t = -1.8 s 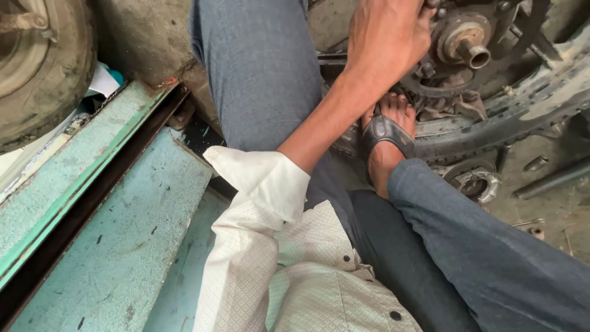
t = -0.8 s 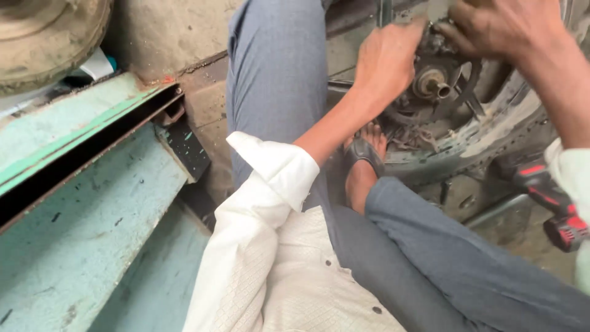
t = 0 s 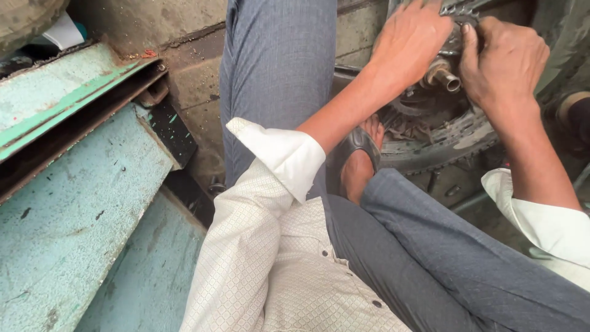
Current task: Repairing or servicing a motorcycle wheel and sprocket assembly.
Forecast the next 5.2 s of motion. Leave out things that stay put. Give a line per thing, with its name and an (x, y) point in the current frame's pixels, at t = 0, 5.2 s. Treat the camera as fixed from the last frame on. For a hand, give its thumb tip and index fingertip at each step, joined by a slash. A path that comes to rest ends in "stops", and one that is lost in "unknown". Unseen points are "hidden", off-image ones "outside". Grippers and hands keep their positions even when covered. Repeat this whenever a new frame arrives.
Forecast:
left hand: (427, 39)/(434, 32) (410, 33)/(421, 19)
right hand: (472, 39)/(483, 51) (445, 67)/(452, 54)

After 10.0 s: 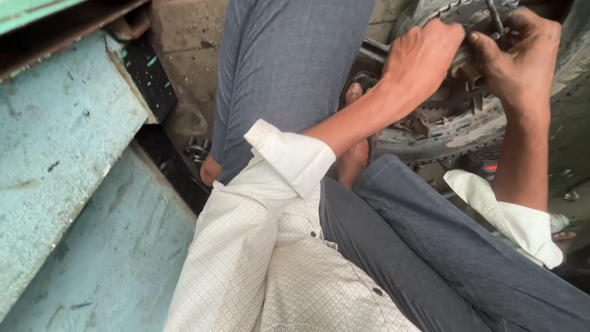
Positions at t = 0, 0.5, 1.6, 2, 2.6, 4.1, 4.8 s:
metal spanner: (494, 17) (496, 7) (489, 40) (482, 136) (444, 112) hidden hidden
left hand: (439, 47)/(445, 40) (443, 43)/(444, 38) (436, 54)/(437, 43) (435, 62)/(440, 43) (435, 67)/(445, 50) (466, 84)/(478, 49) unknown
right hand: (474, 42)/(485, 38) (479, 40)/(500, 33) (475, 51)/(494, 33) (458, 110)/(477, 111) (428, 96)/(432, 94) (431, 114)/(443, 113) unknown

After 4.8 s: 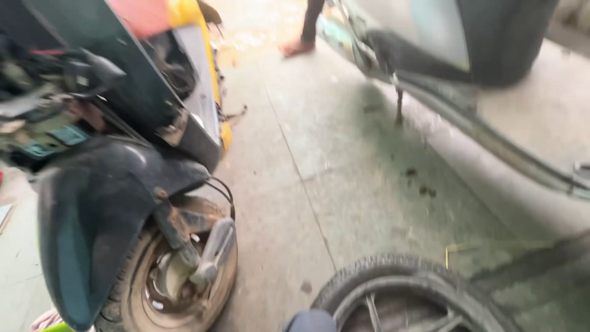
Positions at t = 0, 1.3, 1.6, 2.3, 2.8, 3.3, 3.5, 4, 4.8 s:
metal spanner: hidden hidden hidden (439, 326) (424, 309) (420, 309) (422, 319) (416, 318) (423, 314)

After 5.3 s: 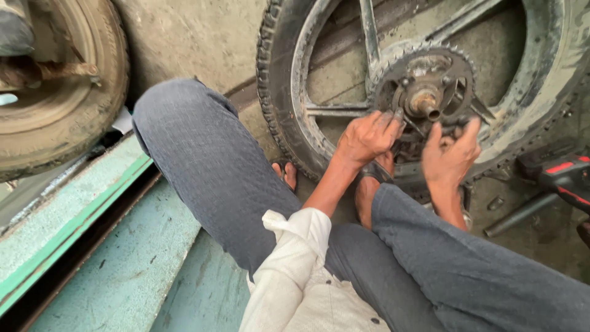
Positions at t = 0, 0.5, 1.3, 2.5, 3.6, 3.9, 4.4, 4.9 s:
metal spanner: (420, 131) (425, 136) (427, 126) (409, 137) (405, 137) (406, 139) (405, 136) (397, 135)
left hand: (398, 127)/(397, 112) (397, 131)/(397, 114) (399, 124)/(399, 106) (389, 129)/(400, 116) (401, 130)/(409, 115) (402, 130)/(411, 115) (404, 125)/(412, 112) (399, 128)/(404, 119)
right hand: (436, 124)/(457, 119) (431, 137)/(430, 130) (458, 107)/(462, 118) (419, 153)/(417, 147) (420, 144)/(428, 140) (427, 141)/(435, 138) (427, 137)/(425, 139) (418, 139)/(416, 140)

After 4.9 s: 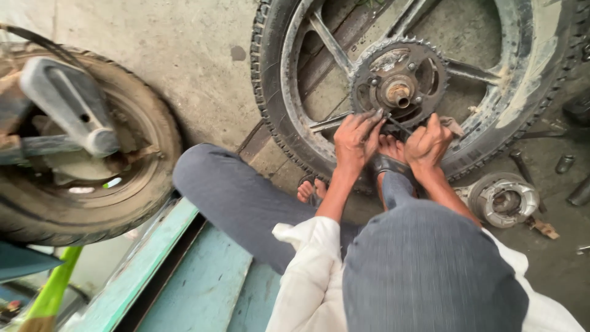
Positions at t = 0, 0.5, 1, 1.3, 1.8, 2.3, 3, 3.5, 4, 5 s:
metal spanner: (402, 127) (406, 124) (405, 129) (395, 123) (399, 118) (388, 106) (378, 112) (378, 118) (375, 114) (381, 110)
left hand: (381, 124)/(379, 115) (385, 136)/(382, 129) (385, 134)/(381, 125) (376, 121)/(368, 107) (363, 119)/(348, 105) (354, 116)/(339, 101) (362, 135)/(360, 132) (366, 138)/(365, 131) (371, 137)/(364, 130) (374, 125)/(366, 108)
right hand: (424, 125)/(425, 126) (411, 141)/(404, 135) (407, 132)/(401, 134) (394, 134)/(398, 138) (396, 129)/(405, 135) (392, 109)/(410, 117) (389, 114)/(382, 125) (384, 111)/(377, 122) stops

